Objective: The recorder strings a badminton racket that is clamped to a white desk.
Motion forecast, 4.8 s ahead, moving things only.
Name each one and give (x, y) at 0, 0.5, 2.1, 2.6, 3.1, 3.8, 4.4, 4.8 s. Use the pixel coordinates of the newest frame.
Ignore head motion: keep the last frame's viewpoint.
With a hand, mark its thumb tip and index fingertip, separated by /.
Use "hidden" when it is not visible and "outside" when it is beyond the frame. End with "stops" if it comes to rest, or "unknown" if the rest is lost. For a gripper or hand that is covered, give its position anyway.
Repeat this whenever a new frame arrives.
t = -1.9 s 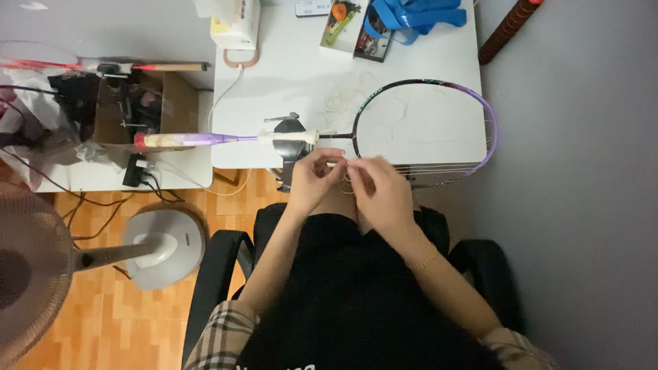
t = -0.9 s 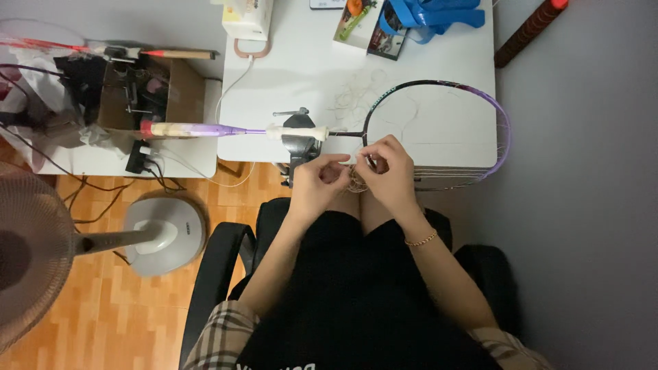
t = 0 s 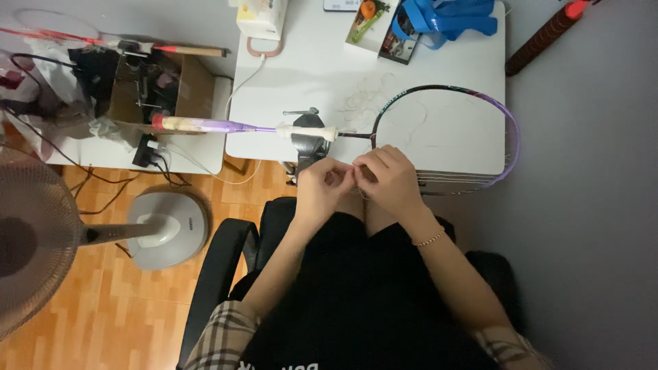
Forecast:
thin white racket string: (354, 169) (354, 174) (367, 179) (364, 178) (391, 174) (393, 169) (367, 99) (439, 57)
left hand: (352, 172)/(347, 169) (348, 174)/(346, 173) outside (408, 163)/(395, 161) outside outside (361, 37)/(370, 36) outside
right hand: (356, 169)/(359, 166) (358, 167)/(353, 155) (523, 127)/(493, 119) (309, 201)/(302, 201) (495, 140)/(489, 145) (517, 139)/(513, 125) (391, 167)/(391, 141) (490, 127)/(497, 117)

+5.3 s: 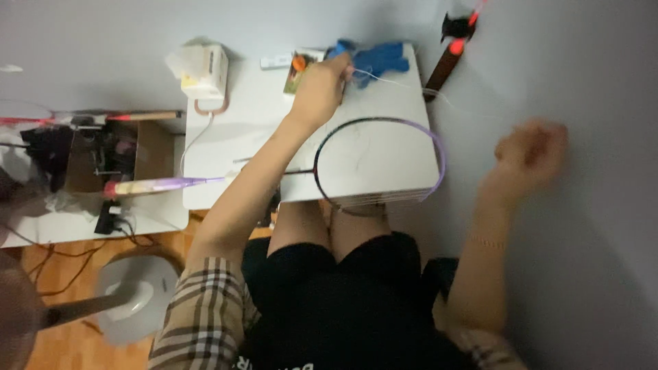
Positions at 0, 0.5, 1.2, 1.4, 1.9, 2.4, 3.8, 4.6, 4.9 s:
thin white racket string: (396, 83) (362, 71) (420, 86) (415, 103) (405, 119) (426, 129) (451, 136) (444, 155) (443, 149)
left hand: (345, 74)/(343, 74) (338, 57)/(340, 64) (368, 66)/(381, 36) (378, 85)/(381, 75) (401, 119)/(389, 113) (406, 139)/(404, 135) (452, 96)/(448, 100) (427, 136)/(418, 147) (427, 126)/(423, 127)
right hand: (512, 129)/(505, 147) (433, 117)/(456, 103) (461, 98)/(471, 98) (441, 121)/(459, 129) (408, 113)/(410, 112) (441, 109)/(447, 114) (451, 153)/(452, 151) (454, 157)/(451, 156) (452, 158)/(450, 158)

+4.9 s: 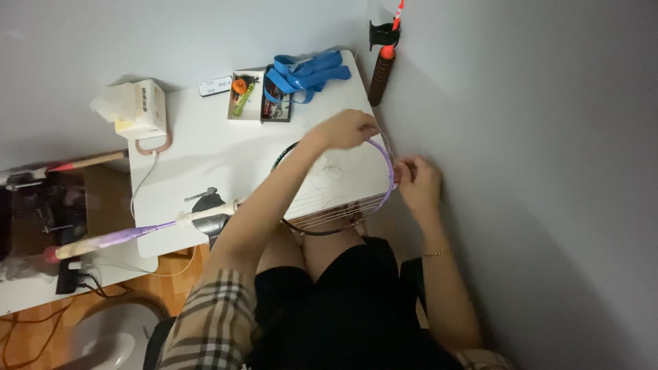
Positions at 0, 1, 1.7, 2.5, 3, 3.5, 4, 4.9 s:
thin white racket string: (392, 154) (393, 167) (391, 171) (385, 168) (345, 168) (277, 196) (287, 199) (281, 199)
left hand: (373, 133)/(371, 134) (384, 170)/(385, 163) (379, 171)/(378, 158) (380, 165)/(380, 166) (341, 170)/(339, 166) (276, 198)/(274, 195) (269, 208)/(271, 207) (276, 208)/(277, 203)
right hand: (401, 163)/(400, 163) (402, 164)/(403, 164) (397, 165)/(396, 164) (392, 166)/(389, 162) (348, 170)/(350, 167) (281, 198)/(281, 193) (291, 198)/(293, 197) (285, 199)/(288, 199)

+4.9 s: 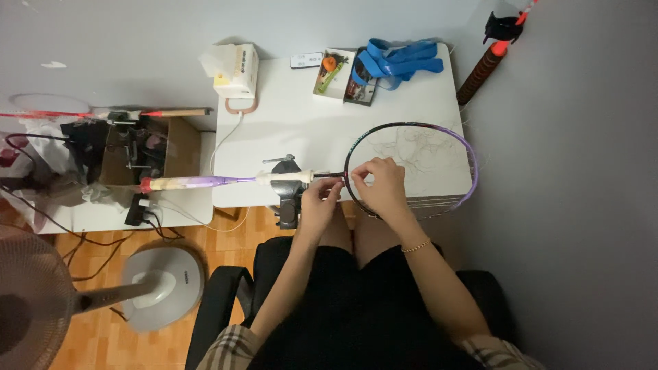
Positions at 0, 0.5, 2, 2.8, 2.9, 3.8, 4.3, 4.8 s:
thin white racket string: (347, 177) (346, 177) (311, 178) (316, 189) (305, 197) (314, 166) (310, 151) (317, 175)
left hand: (340, 185)/(341, 181) (340, 185)/(342, 180) (284, 170)/(284, 175) (123, 232)/(106, 227) (85, 249)/(78, 242) (117, 73)/(109, 65) (315, 156)/(318, 166) (309, 171)/(310, 188)
right hand: (354, 177)/(356, 177) (353, 176)/(354, 178) (322, 187)/(332, 185) (318, 192)/(324, 191) (313, 202)/(313, 207) (317, 158)/(324, 172) (315, 110)/(319, 119) (319, 171)/(327, 152)

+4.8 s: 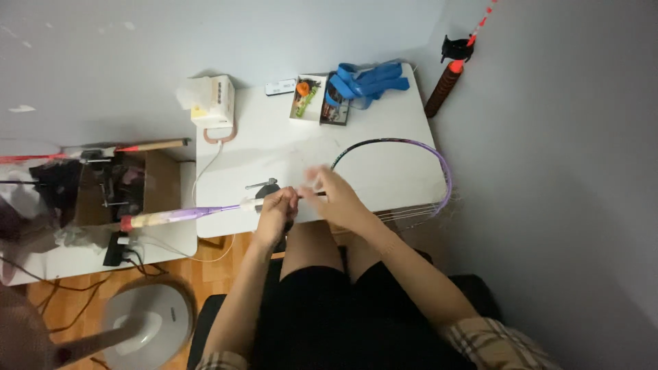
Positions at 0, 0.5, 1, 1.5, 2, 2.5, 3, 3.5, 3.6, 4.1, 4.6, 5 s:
thin white racket string: (298, 194) (285, 213) (301, 185) (315, 191) (274, 186) (283, 180) (297, 143) (311, 174) (318, 181) (287, 164) (293, 163) (313, 155)
left hand: (289, 190)/(292, 207) (276, 200)/(278, 208) (154, 115)/(169, 137) (297, 198)/(304, 182) (260, 197)/(269, 202) (86, 54)/(127, 68) (277, 165)/(276, 154) (314, 195)/(314, 178) (322, 197)/(330, 199) (234, 116)/(248, 132) (226, 150)/(240, 162) (239, 155)/(252, 168)
right hand: (299, 190)/(306, 171) (292, 213)/(291, 217) (311, 183)/(309, 186) (334, 160)/(334, 166) (290, 153)/(290, 163) (293, 182)/(298, 188) (304, 133)/(301, 121) (317, 143)/(330, 149) (306, 138)/(309, 146) (302, 178)/(309, 190) (446, 155)/(451, 151) (531, 175)/(545, 184)

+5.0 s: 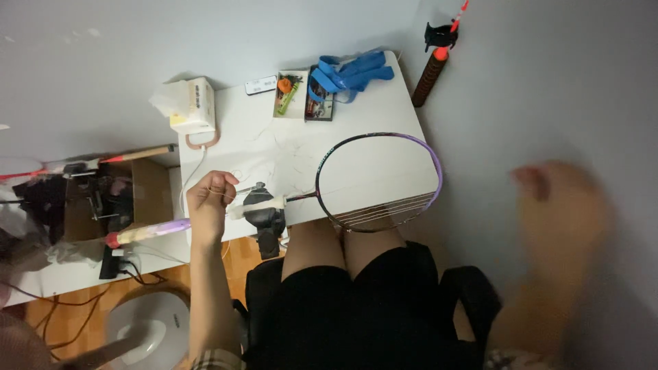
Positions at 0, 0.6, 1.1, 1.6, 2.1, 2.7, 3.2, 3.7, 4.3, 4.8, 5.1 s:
thin white racket string: (293, 164) (267, 157) (270, 204) (280, 173) (268, 170) (275, 187) (267, 170) (264, 151) (265, 161) (272, 181) (273, 190)
left hand: (218, 171)/(233, 182) (168, 158)/(185, 171) (66, 103)/(93, 114) (302, 212)/(309, 203) (148, 115)/(175, 111) (95, 134)/(122, 122) (177, 157)/(186, 158) (188, 132)/(182, 126) (155, 143)/(168, 143) (285, 201)/(295, 204) (97, 154)/(117, 156)
right hand: (519, 167)/(535, 175) (341, 90)/(330, 80) (275, 205)/(290, 217) (260, 49)/(248, 86) (281, 183)/(291, 187) (290, 196)/(291, 203) (291, 181)/(282, 168) (294, 159)/(302, 169) (286, 189)/(279, 170) (270, 138)/(263, 152) (286, 203)/(292, 207)

